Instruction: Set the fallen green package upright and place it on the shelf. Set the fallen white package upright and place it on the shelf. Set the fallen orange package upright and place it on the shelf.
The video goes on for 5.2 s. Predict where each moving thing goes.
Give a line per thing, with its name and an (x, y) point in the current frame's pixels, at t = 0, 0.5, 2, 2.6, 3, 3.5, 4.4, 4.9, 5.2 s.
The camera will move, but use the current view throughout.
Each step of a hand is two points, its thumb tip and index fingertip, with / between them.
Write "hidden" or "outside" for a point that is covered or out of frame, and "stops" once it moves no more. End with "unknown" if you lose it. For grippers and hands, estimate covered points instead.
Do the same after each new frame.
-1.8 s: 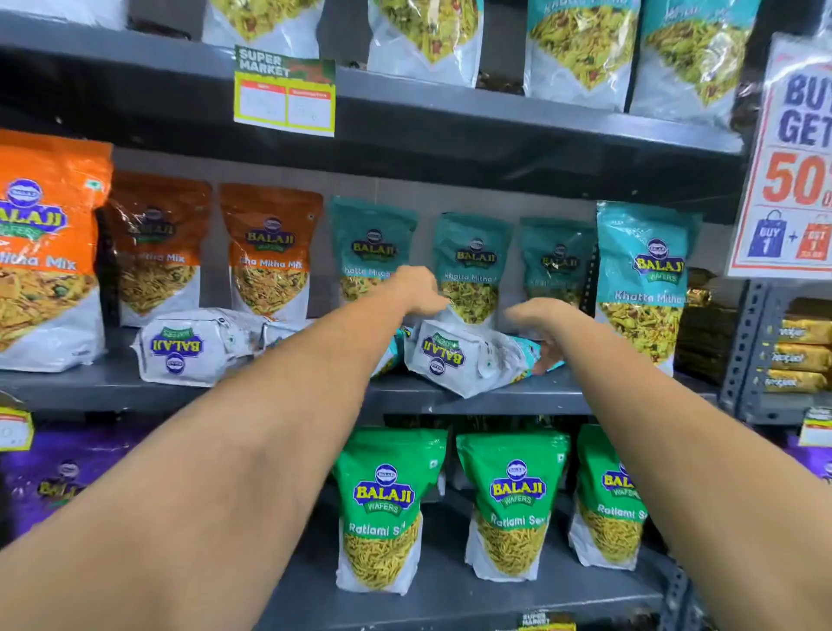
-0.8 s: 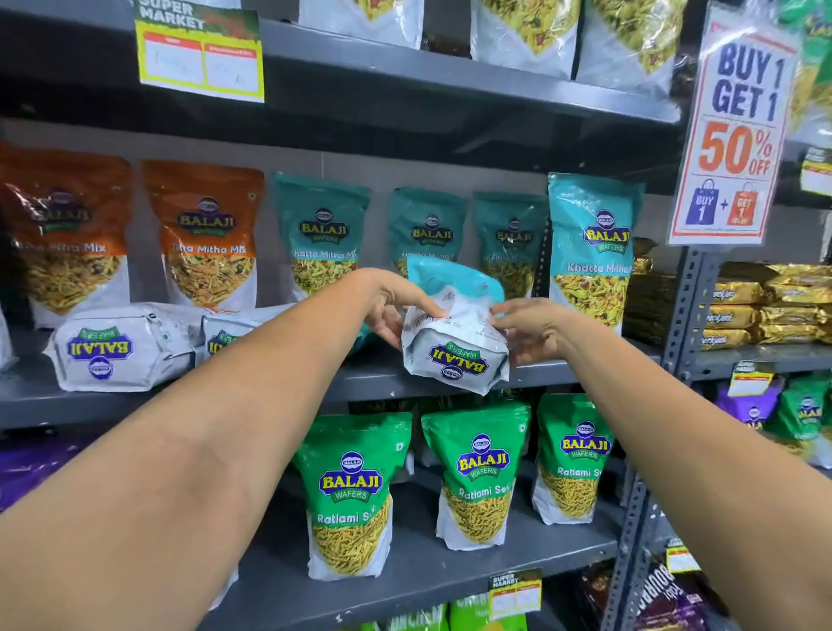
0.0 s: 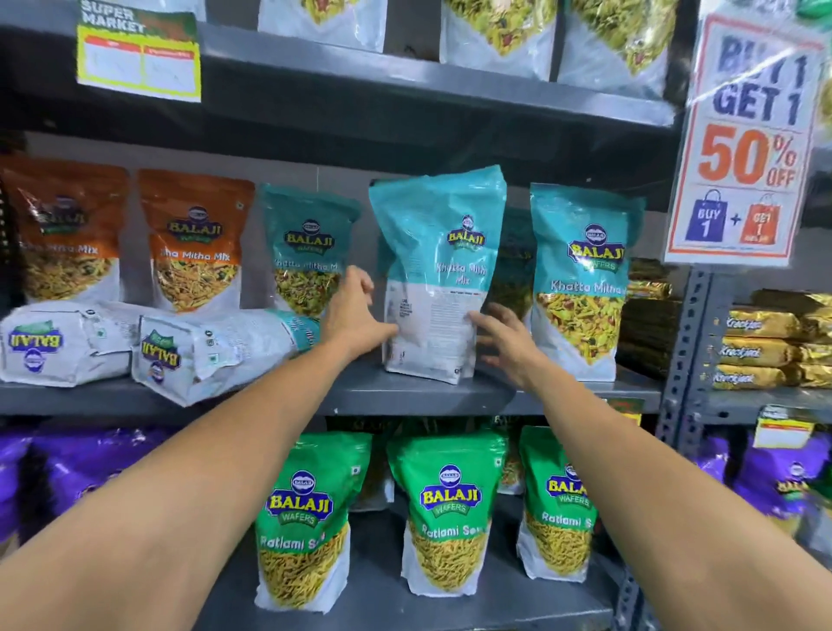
teal Balaji Khatta Mitha Mix pouch: (438, 276) (446, 276) (463, 274) stops
teal Balaji Khatta Mitha Mix pouch: (221, 351) (221, 351) (258, 360) (312, 270) (312, 269) (306, 266) (288, 259) stops
orange Balaji Tikha Mitha Mix pouch: (68, 343) (68, 343) (68, 343) (68, 343) (68, 343) (68, 343) (101, 338) (46, 340) (64, 282)
left hand: (404, 334)/(376, 297) (438, 348)/(415, 315) (257, 325)/(232, 330) (279, 289)/(256, 247) (281, 292)/(252, 282) (285, 331)/(272, 299) (95, 295)/(91, 294) (67, 330)/(35, 338) (57, 295)/(42, 297)
right hand: (466, 315)/(478, 310) (464, 319)/(480, 314) (267, 335)/(276, 341) (319, 297)/(332, 260) (345, 296)/(332, 301) (344, 294)/(341, 301) (171, 276)/(197, 298) (126, 325)/(122, 328) (124, 310)/(200, 272)

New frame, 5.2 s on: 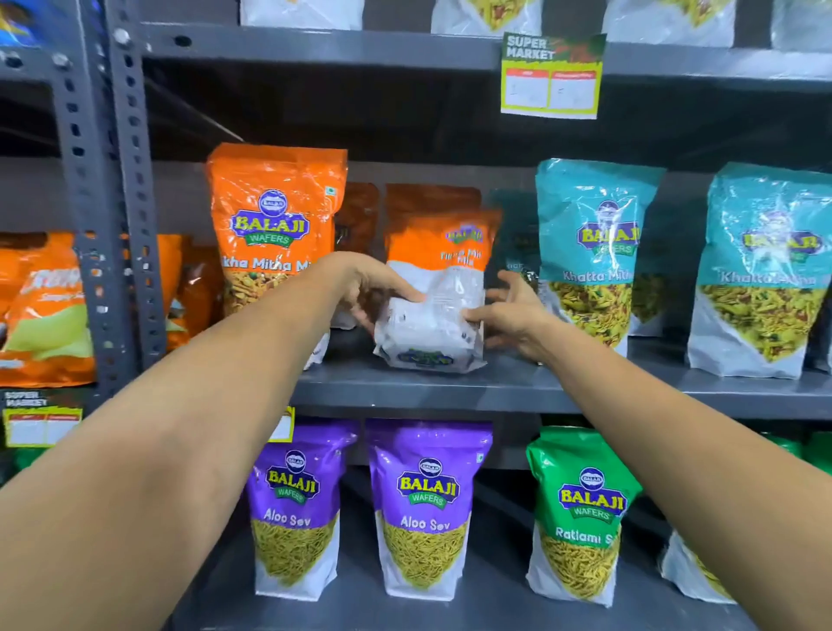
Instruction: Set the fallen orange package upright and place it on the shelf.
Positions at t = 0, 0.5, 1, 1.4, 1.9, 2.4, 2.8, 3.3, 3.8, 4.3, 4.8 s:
orange Balaji Tikha Mitha Mix pouch: (435, 293) (445, 263) (428, 259) (429, 260) (434, 260) stops
left hand: (422, 304)/(403, 307) (413, 323)/(386, 297) (416, 338)/(417, 332) (389, 282)/(378, 253) (373, 269)/(372, 272) (369, 265)/(371, 274) (371, 288)/(370, 303) (372, 304)/(374, 318) (391, 280)/(391, 293) (376, 288)/(377, 302) (530, 298)/(512, 313)
right hand: (463, 316)/(499, 279) (470, 321)/(467, 310) (455, 328)/(457, 322) (484, 260)/(483, 263) (468, 272)/(467, 273) (478, 267)/(475, 270) (476, 291)/(473, 292) (479, 298)/(479, 301) (475, 284)/(472, 299) (504, 293)/(494, 308) (675, 307)/(654, 321)

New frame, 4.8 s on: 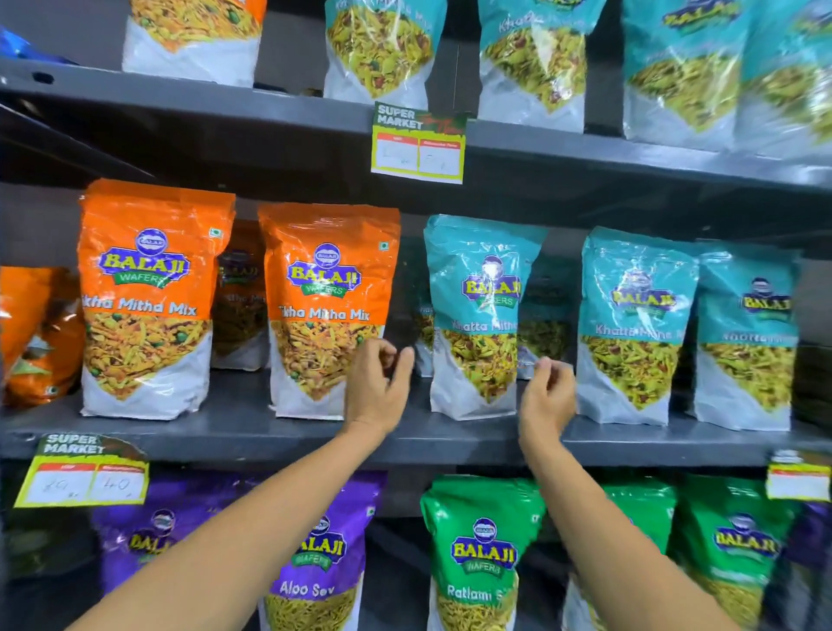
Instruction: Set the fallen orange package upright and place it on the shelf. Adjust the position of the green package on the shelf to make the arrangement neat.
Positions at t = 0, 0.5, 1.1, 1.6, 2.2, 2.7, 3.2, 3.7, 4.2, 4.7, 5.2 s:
left hand: (407, 347)/(395, 361) (426, 361)/(430, 364) (420, 369)/(425, 372) (431, 327)/(429, 325) (426, 294)/(425, 296) (423, 274)/(422, 273) (433, 319)/(434, 333) (433, 327)/(431, 334) (408, 346)/(407, 354) (562, 359)/(572, 376) (572, 318)/(572, 328)
right hand: (548, 357)/(535, 369) (521, 366)/(517, 368) (521, 370)/(514, 373) (519, 320)/(519, 321) (516, 303)/(516, 303) (525, 288)/(520, 295) (531, 321)/(496, 336) (524, 329)/(488, 341) (537, 351)/(534, 380) (684, 387)/(677, 398) (662, 350)/(653, 349)

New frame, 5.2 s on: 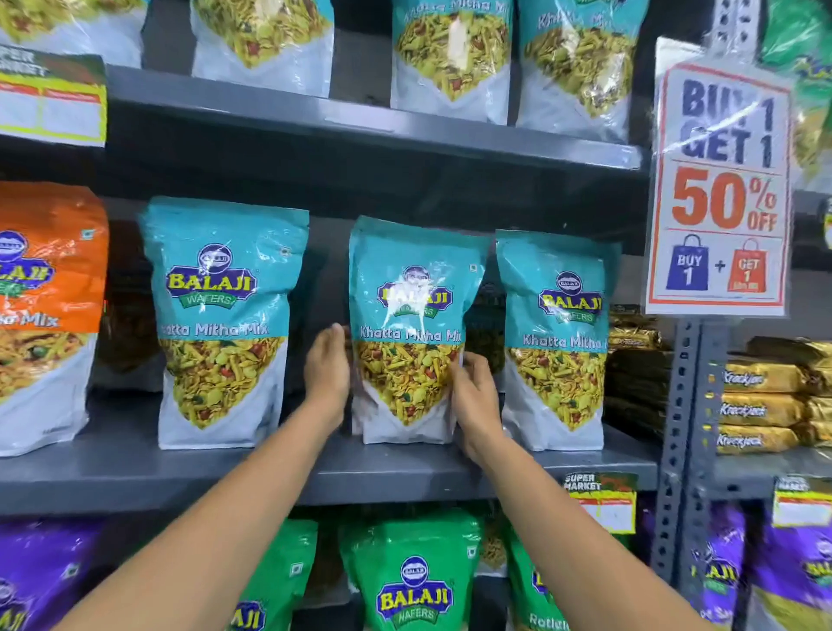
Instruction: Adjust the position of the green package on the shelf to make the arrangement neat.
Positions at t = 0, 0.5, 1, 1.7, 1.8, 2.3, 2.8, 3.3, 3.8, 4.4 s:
left hand: (340, 320)/(358, 332) (346, 308)/(351, 305) (340, 306)/(344, 305) (344, 424)/(346, 408) (344, 422)/(343, 408) (334, 356)/(364, 366) (343, 323)/(364, 333) (349, 290)/(348, 284) (507, 377)/(490, 383) (548, 376)/(516, 362)
right hand: (454, 357)/(452, 356) (463, 318)/(456, 317) (467, 314)/(459, 315) (444, 404)/(447, 408) (442, 402)/(445, 408) (467, 343)/(448, 357) (462, 338)/(446, 341) (458, 297)/(454, 294) (565, 371)/(564, 374) (597, 365)/(591, 361)

